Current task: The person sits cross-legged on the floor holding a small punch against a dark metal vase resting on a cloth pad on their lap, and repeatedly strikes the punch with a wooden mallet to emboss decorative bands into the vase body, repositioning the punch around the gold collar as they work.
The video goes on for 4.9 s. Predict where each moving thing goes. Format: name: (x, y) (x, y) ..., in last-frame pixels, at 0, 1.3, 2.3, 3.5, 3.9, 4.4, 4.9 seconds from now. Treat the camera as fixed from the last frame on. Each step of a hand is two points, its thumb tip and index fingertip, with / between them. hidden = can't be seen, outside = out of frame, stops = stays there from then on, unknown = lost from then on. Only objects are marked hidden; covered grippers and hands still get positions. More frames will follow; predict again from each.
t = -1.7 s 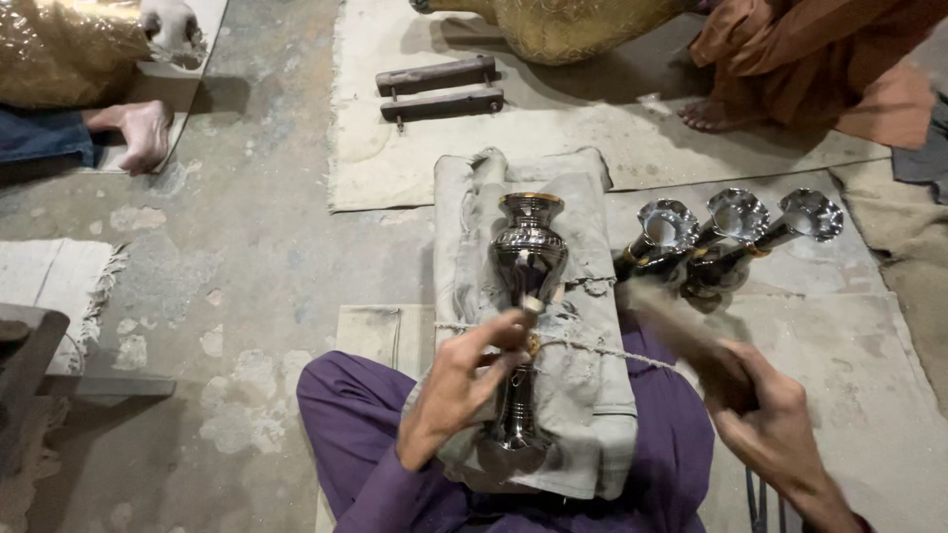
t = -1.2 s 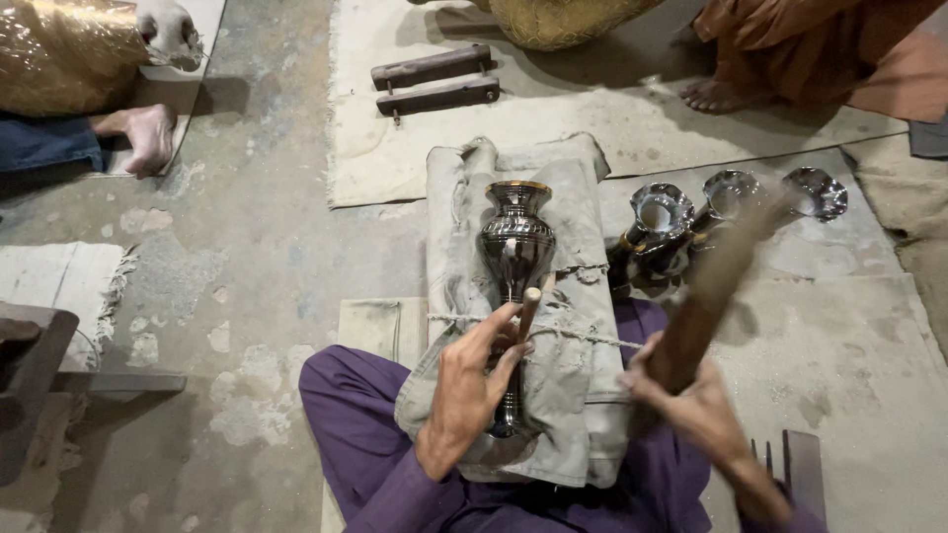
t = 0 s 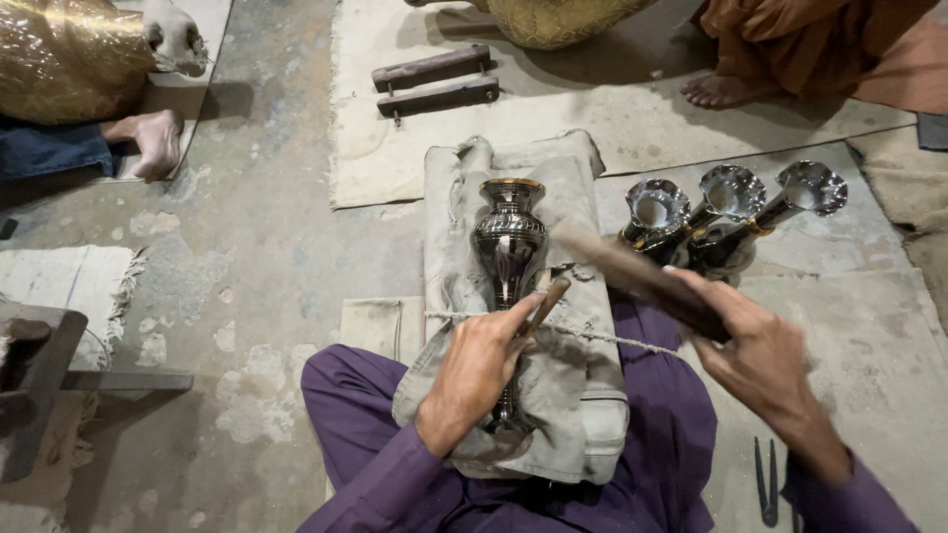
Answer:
flat wooden mallet stick: (652, 284) (655, 296) (646, 266) (666, 304) (701, 294) (696, 312) (671, 354)
small punch tool: (545, 305) (525, 307) (518, 315) (546, 319) (561, 326) (569, 332) (578, 343)
left hand: (528, 341)/(537, 291) (524, 340)/(520, 293) (520, 346)/(514, 299) (534, 355)/(535, 304) (542, 360)/(556, 310) (545, 368)/(570, 313) (544, 369)/(574, 326)
right hand: (687, 325)/(678, 273) (687, 352)/(681, 288) (667, 298)/(638, 233) (692, 324)/(668, 271) (697, 375)/(704, 305) (693, 388)/(722, 320) (692, 410)/(695, 355)

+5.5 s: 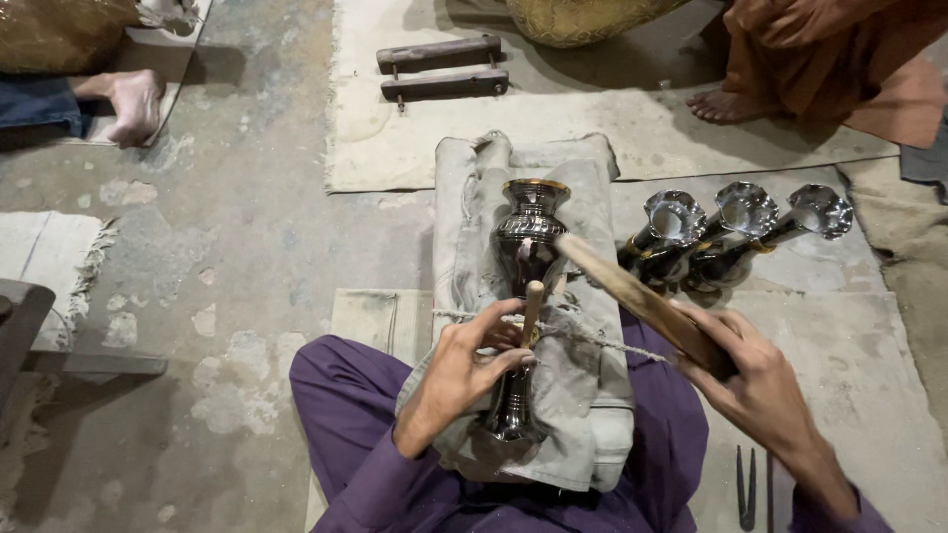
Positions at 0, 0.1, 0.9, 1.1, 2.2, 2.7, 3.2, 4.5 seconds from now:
flat wooden mallet stick: (652, 308) (641, 304) (638, 276) (622, 251) (660, 262) (650, 258) (615, 245) (661, 310)
small punch tool: (532, 312) (535, 315) (523, 321) (516, 324) (539, 327) (530, 326) (505, 332) (528, 345)
left hand: (527, 353)/(527, 304) (530, 356)/(531, 304) (527, 359)/(517, 309) (525, 360)/(511, 314) (534, 368)/(534, 314) (531, 366)/(522, 316) (517, 366)/(498, 320) (528, 379)/(519, 328)
right hand: (673, 367)/(682, 308) (672, 356)/(671, 298) (667, 303)/(638, 240) (667, 290)/(638, 235) (712, 315)/(692, 247) (697, 296)/(663, 239) (662, 285)/(629, 226) (693, 322)/(655, 269)

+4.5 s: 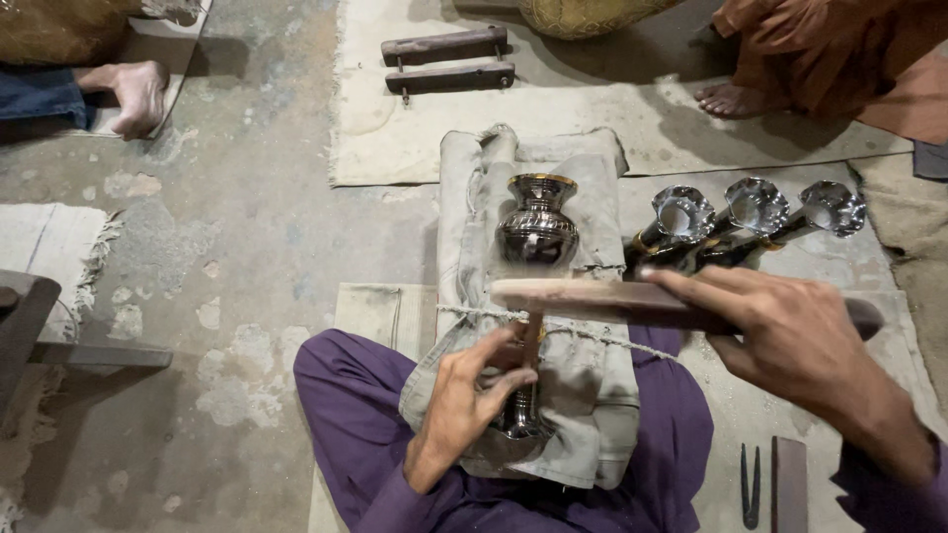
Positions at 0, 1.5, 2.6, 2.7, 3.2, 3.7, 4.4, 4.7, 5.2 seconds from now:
flat wooden mallet stick: (667, 306) (665, 285) (657, 341) (700, 311) (688, 295) (613, 331) (481, 451) (522, 419) (705, 362)
small punch tool: (532, 341) (550, 329) (568, 347) (561, 340) (555, 334) (475, 318) (453, 312) (467, 307) (537, 296)
left hand: (531, 375)/(523, 324) (534, 367)/(545, 315) (542, 377)/(566, 331) (538, 375)/(559, 324) (542, 373)/(552, 321) (499, 346)/(470, 298) (485, 323)/(449, 299) (500, 329)/(470, 297) (535, 338)/(534, 284)
right hand: (698, 319)/(661, 266) (677, 345)/(675, 301) (697, 379)/(694, 340) (697, 381)/(693, 330) (681, 344)/(675, 307) (650, 393)/(634, 331) (533, 439)/(518, 414) (573, 449)/(553, 396) (584, 402)/(607, 391)

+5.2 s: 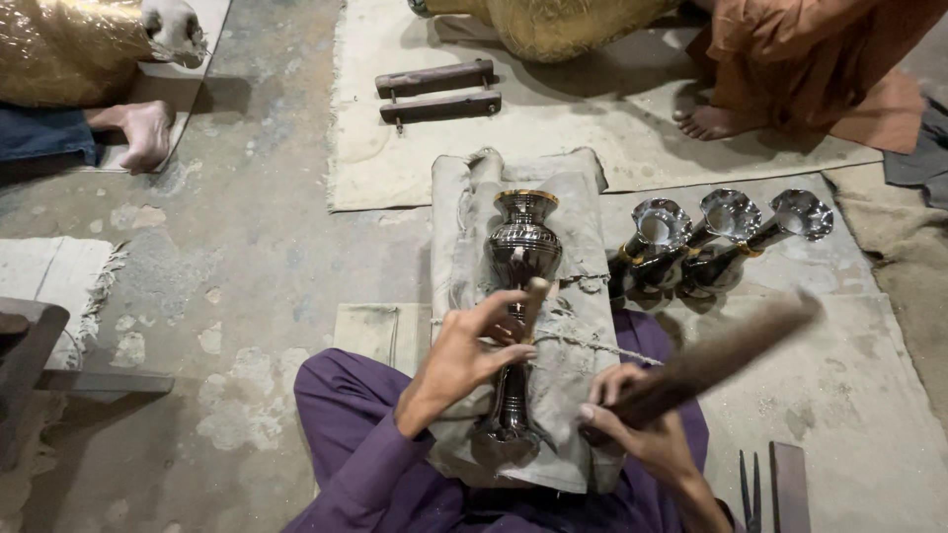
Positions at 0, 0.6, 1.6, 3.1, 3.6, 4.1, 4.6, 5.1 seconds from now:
flat wooden mallet stick: (699, 370) (629, 332) (656, 334) (705, 326) (708, 303) (734, 328) (716, 327) (726, 318)
small punch tool: (532, 311) (574, 330) (571, 324) (564, 343) (555, 355) (582, 345) stops
left hand: (531, 352)/(528, 299) (535, 341)/(574, 315) (534, 346)/(564, 310) (546, 379)/(552, 326) (537, 395)/(544, 343) (560, 383)/(576, 332) stops
right hand: (583, 415)/(605, 404) (638, 393)/(650, 339) (681, 395)/(687, 337) (724, 378)/(704, 302) (724, 362)/(724, 291) (757, 388)/(742, 302) (766, 368)/(746, 307) (769, 363)/(748, 288)

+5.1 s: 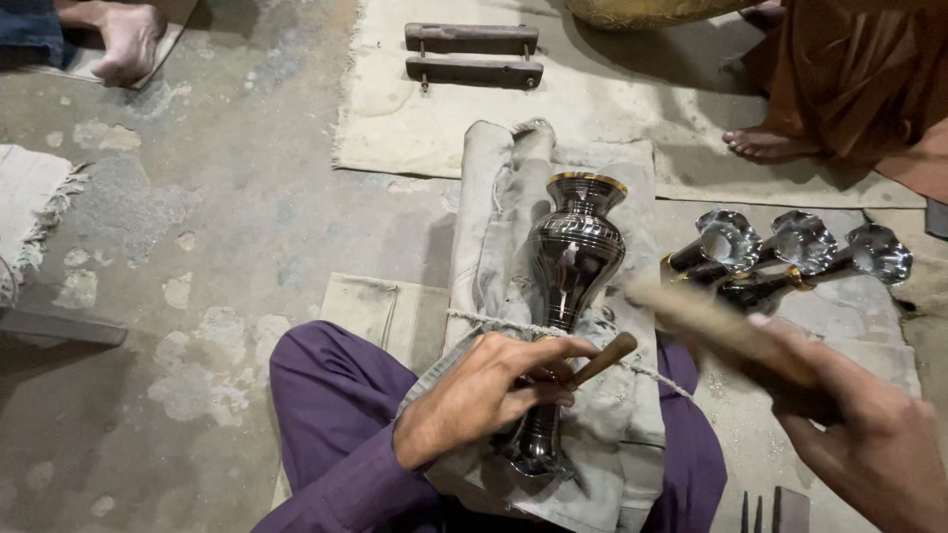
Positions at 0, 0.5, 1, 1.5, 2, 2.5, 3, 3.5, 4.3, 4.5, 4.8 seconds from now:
flat wooden mallet stick: (744, 349) (786, 348) (825, 349) (719, 399) (509, 499) (782, 468) (759, 367) (711, 341) (703, 293) (701, 325) (665, 345)
small punch tool: (598, 363) (598, 377) (592, 394) (498, 332) (528, 309) (600, 358) (601, 365) (584, 340) (551, 327) (571, 338) (599, 349)
left hand: (565, 397)/(598, 346) (562, 411)/(596, 359) (558, 414)/(595, 374) (514, 370)/(507, 324) (528, 357)/(528, 297) (563, 383)/(608, 339) (561, 386)/(610, 343) (556, 372)/(582, 324) (544, 373)/(546, 319) (561, 377)/(572, 319) (568, 385)/(599, 329)
right hand: (780, 403)/(774, 322) (787, 411)/(791, 336) (792, 412)/(774, 353) (732, 469)/(729, 411) (561, 485)/(554, 455) (631, 450)/(663, 438) (743, 427)/(773, 368) (774, 395)/(763, 326) (750, 344)/(721, 262) (764, 384)/(737, 301) (701, 409)/(709, 341)

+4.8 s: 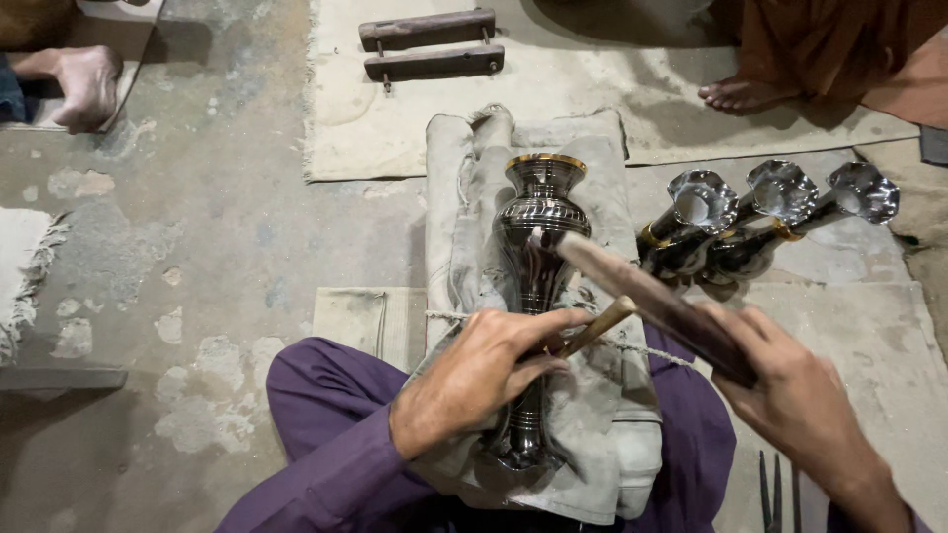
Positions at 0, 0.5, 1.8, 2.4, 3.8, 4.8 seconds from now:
flat wooden mallet stick: (667, 314) (755, 316) (821, 388) (761, 457) (759, 313) (687, 277)
small punch tool: (594, 329) (604, 338) (617, 376) (615, 417) (579, 339) (511, 324)
left hand: (568, 369)/(591, 308) (560, 376)/(599, 322) (535, 382)/(611, 350) (536, 385)/(610, 383) (559, 375)/(579, 322) (527, 364)/(510, 308)
right hand: (711, 374)/(710, 305) (734, 401)/(745, 350) (736, 426)/(762, 394) (760, 440)/(797, 416) (838, 367)/(817, 280) (750, 326)/(728, 262)

